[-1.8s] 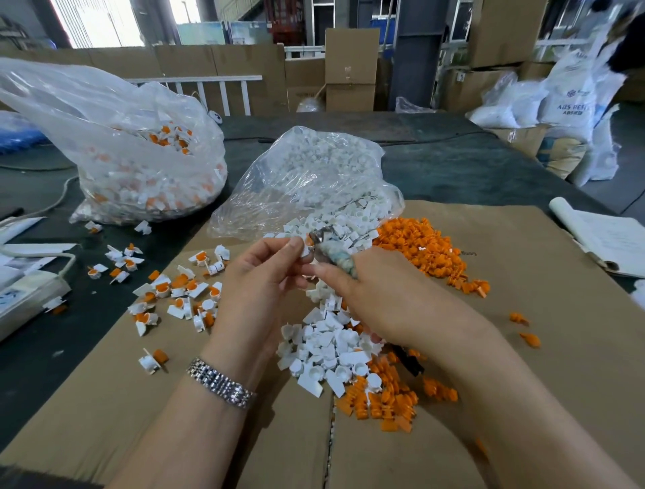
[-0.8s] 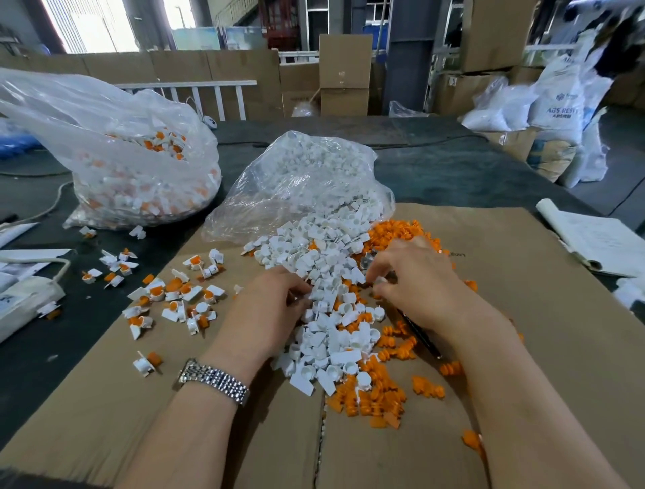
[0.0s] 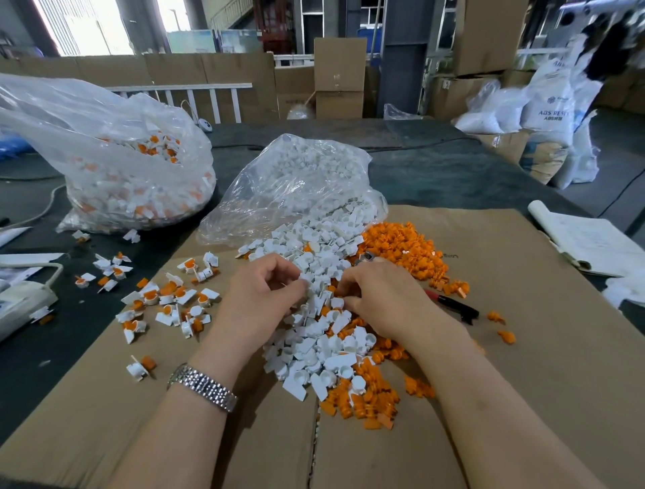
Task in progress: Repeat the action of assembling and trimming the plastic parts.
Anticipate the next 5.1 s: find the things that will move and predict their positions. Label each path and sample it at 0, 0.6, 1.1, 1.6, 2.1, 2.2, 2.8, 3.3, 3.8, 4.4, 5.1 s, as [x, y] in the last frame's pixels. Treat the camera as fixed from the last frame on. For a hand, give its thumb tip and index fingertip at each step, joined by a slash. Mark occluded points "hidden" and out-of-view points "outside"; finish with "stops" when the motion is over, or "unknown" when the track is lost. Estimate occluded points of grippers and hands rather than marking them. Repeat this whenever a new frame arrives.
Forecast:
cutting pliers with taped handle: [435, 297] [435, 297] [435, 297] [435, 297] [435, 297] [435, 297] [435, 297] [435, 297] [377, 266] [388, 247] [337, 270]
small white plastic part 1: [303, 284] [314, 270] [321, 263] [313, 263] [310, 260] [309, 261] [309, 255] [306, 258] [296, 259] [292, 253] [293, 252]
small orange plastic insert 1: hidden [325, 264] [325, 255] [319, 259] [320, 257] [319, 257] [319, 258] [317, 261] [306, 262] [302, 255] [303, 252]
left hand: [304, 280]/[300, 277] [315, 278]/[311, 269] [316, 270]/[318, 263] [319, 275]/[321, 260] [313, 268]/[316, 253] [313, 267]/[316, 252] [308, 266]/[317, 257] [313, 265]/[312, 260] [305, 266]/[301, 264] [300, 256]/[298, 254] [301, 258]/[297, 256]
right hand: [339, 295]/[337, 288] [324, 269]/[323, 260] [329, 257]/[326, 255] [324, 259]/[321, 258] [323, 263]/[315, 248] [323, 264]/[315, 247] [322, 265]/[319, 246] [318, 269]/[316, 251] [358, 275]/[385, 252] [379, 260]/[388, 274] [313, 285]/[345, 305]

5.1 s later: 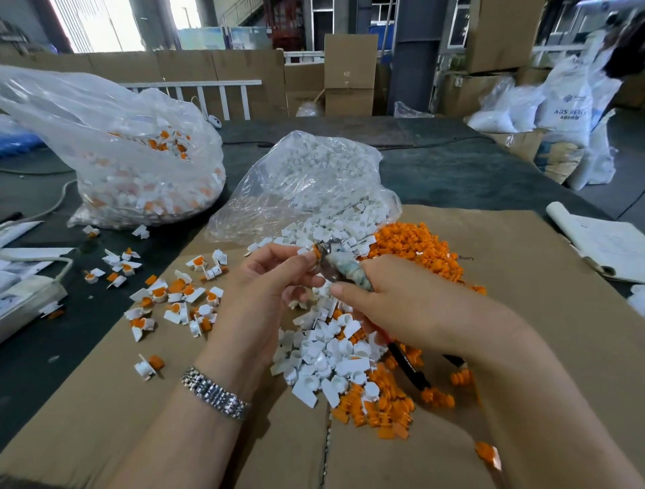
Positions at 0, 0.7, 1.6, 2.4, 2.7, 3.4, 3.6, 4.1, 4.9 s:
cutting pliers with taped handle: [353, 272] [371, 255] [413, 324] stops
small white plastic part 2: hidden hidden hidden [335, 279] [335, 273] [334, 280] [329, 274] [323, 267] [321, 269]
small orange plastic insert 2: hidden hidden hidden [354, 261] [341, 260] [338, 273] [337, 265] [334, 259] [333, 265]
left hand: [313, 258]/[309, 256] [258, 243]/[268, 245] [291, 277]/[299, 272] [329, 282]/[338, 267] [325, 276]/[333, 262] [328, 280]/[335, 263] [323, 279]/[333, 264] [319, 273]/[327, 256] [319, 271]/[328, 259]
right hand: [326, 287]/[359, 309] [341, 251]/[372, 291] [369, 287]/[374, 267] [358, 256]/[354, 256] [348, 257]/[346, 256] [341, 272]/[344, 278] [340, 266]/[335, 259] [336, 272]/[332, 251] [337, 277]/[329, 256]

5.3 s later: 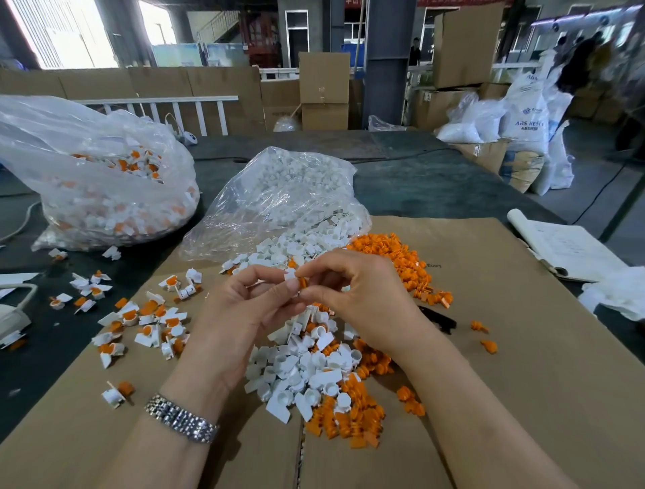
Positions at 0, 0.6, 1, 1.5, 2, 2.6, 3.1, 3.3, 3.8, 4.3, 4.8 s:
cutting pliers with taped handle: [435, 317] [435, 317] [358, 277] [359, 272] [336, 278] [309, 281] [308, 278] [305, 278] [304, 278] [311, 279] [359, 264]
small white plastic part 2: [290, 276] [287, 284] [284, 280] [279, 275] [269, 263] [273, 268] [275, 268] [273, 267] [272, 266] [280, 272] hidden
small orange plastic insert 2: [301, 282] [299, 287] [294, 283] [289, 277] [280, 262] [281, 268] [282, 266] [281, 265] [281, 265] [284, 263] hidden
left hand: [296, 287]/[291, 279] [296, 292]/[291, 288] [293, 284]/[286, 279] [286, 279]/[282, 274] [275, 266]/[272, 260] [281, 272]/[279, 269] [280, 273]/[278, 272] [277, 271]/[276, 271] [278, 269]/[278, 268] [277, 265]/[281, 266] [273, 269]/[276, 273]
right hand: [304, 291]/[298, 273] [299, 295]/[292, 281] [335, 284]/[361, 267] [358, 280]/[373, 289] [320, 296]/[340, 309] [284, 291]/[317, 320] [282, 286]/[315, 320] [282, 288]/[320, 318] [283, 289]/[314, 320] [282, 281]/[319, 321] [343, 266]/[370, 282]

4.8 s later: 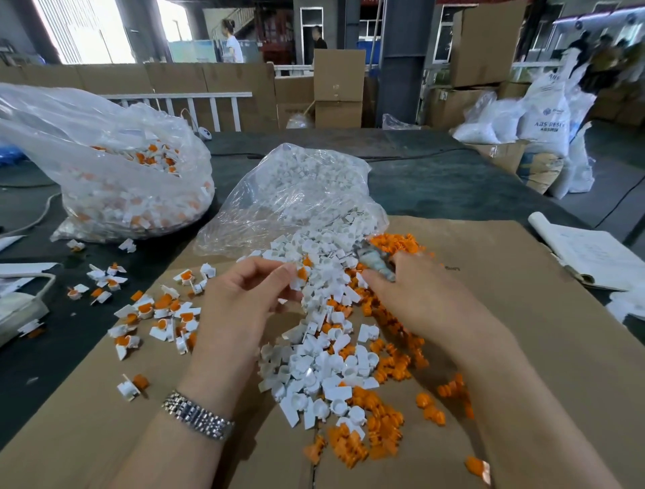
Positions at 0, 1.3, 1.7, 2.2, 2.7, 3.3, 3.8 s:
cutting pliers with taped handle: [379, 264] [425, 354] stops
small white plastic part 3: hidden hidden [313, 294] [323, 294] [313, 276] [316, 281] [312, 278]
left hand: [289, 267]/[293, 271] [312, 317]/[319, 314] [309, 295]/[319, 286] [318, 299]/[323, 284] [316, 292]/[323, 273] [319, 285]/[315, 277] [320, 284]/[315, 278]
right hand: [361, 266]/[387, 284] [364, 298]/[359, 295] [341, 283]/[342, 284] [332, 279]/[330, 282] [327, 286]/[327, 271] [327, 287]/[320, 266] [323, 287]/[317, 264]

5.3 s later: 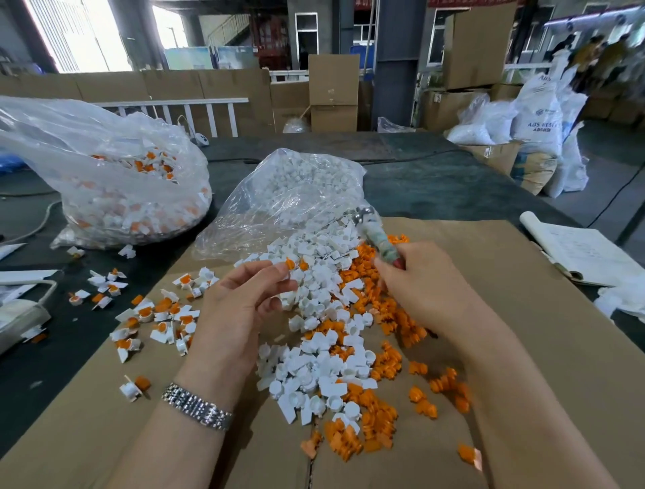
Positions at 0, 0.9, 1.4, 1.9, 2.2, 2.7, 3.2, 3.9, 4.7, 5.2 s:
cutting pliers with taped handle: [387, 248] [330, 287] [350, 277] [372, 287] [366, 282] [440, 309] stops
small white plastic part 4: hidden hidden hidden hidden hidden [298, 294] [302, 280] [309, 286] [306, 272] [301, 280]
small orange plastic insert 4: hidden hidden hidden hidden hidden hidden [345, 274] [315, 277] [312, 268] [311, 279]
left hand: [285, 266]/[278, 261] [291, 269]/[286, 267] [277, 265]/[278, 265] [285, 304]/[292, 297] [303, 315]/[303, 312] [293, 295]/[296, 286] [299, 295]/[303, 279] [311, 287]/[309, 269] [304, 276]/[303, 268] [306, 287]/[305, 278]
right hand: [376, 257]/[386, 282] [304, 292]/[332, 317] [324, 277]/[357, 311] [356, 295]/[389, 277] [356, 286]/[381, 274] [343, 299]/[343, 298] [353, 264]/[343, 258] [320, 274]/[320, 276] [311, 273]/[317, 272] [311, 288]/[304, 268]

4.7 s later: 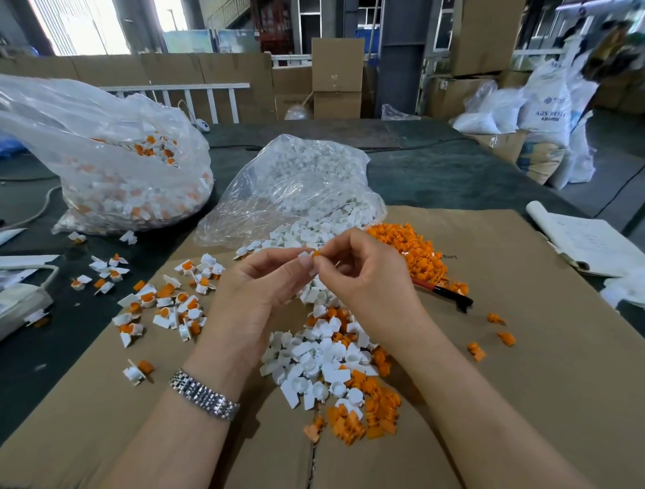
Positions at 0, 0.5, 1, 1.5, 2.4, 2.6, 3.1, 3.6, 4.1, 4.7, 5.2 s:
cutting pliers with taped handle: [440, 290] [440, 290] [440, 290] [440, 290] [379, 244] [356, 265] [339, 276] [335, 276] [391, 248] [376, 274] [369, 268]
small white plastic part 4: [310, 258] [305, 266] [306, 263] [303, 263] [299, 260] [294, 253] [293, 259] [295, 265] hidden hidden hidden
small orange plastic insert 4: [316, 254] [315, 266] [316, 263] [313, 267] [309, 261] [304, 254] [301, 256] [300, 257] hidden hidden hidden
small white plastic part 5: hidden hidden hidden hidden hidden hidden hidden hidden hidden [288, 293] [287, 274]
left hand: [309, 262]/[307, 254] [310, 273]/[309, 264] [309, 276]/[309, 264] [309, 276]/[306, 268] [305, 263]/[301, 259] [300, 258]/[295, 253] [299, 260]/[294, 258] [294, 257]/[295, 258] [240, 254]/[246, 252] [288, 285]/[291, 284] [288, 270]/[280, 277]
right hand: [316, 259]/[321, 258] [315, 274]/[308, 254] [318, 271]/[315, 250] [314, 277]/[309, 257] [372, 259]/[379, 277] [359, 290]/[356, 309] [319, 288]/[345, 317] [316, 286]/[336, 320] [378, 259]/[391, 261] [359, 287]/[388, 266] [380, 290]/[366, 281]

